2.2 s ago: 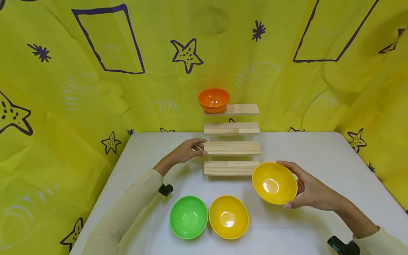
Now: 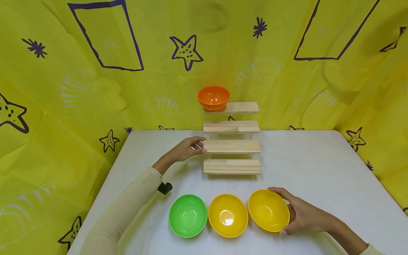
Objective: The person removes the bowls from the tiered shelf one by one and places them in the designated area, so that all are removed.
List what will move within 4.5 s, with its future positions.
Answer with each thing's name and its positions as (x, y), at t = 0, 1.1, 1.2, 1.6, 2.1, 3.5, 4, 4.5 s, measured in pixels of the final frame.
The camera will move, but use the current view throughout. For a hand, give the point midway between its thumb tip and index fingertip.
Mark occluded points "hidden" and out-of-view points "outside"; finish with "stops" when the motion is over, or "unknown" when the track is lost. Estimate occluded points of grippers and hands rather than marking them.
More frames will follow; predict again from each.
right hand: (277, 210) (286, 167) (284, 160) (268, 138) (253, 114) (226, 93) (221, 94) (220, 95)

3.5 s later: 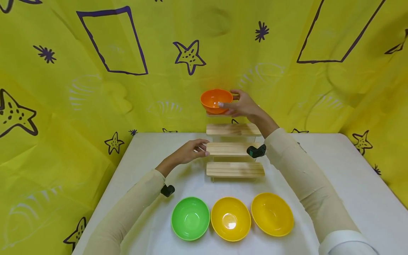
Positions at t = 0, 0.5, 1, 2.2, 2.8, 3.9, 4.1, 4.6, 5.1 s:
orange plastic bowl: (217, 101) (216, 101) (216, 101) (218, 104) (235, 107) (251, 118) (258, 122) (271, 133) (280, 148)
right hand: (228, 96) (224, 97) (223, 98) (225, 102) (242, 106) (259, 118) (265, 122) (279, 133) (289, 148)

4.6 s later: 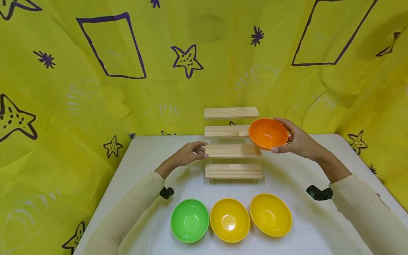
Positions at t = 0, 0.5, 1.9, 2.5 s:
orange plastic bowl: (268, 134) (277, 148) (310, 194) (312, 208)
right hand: (276, 134) (285, 149) (318, 194) (320, 206)

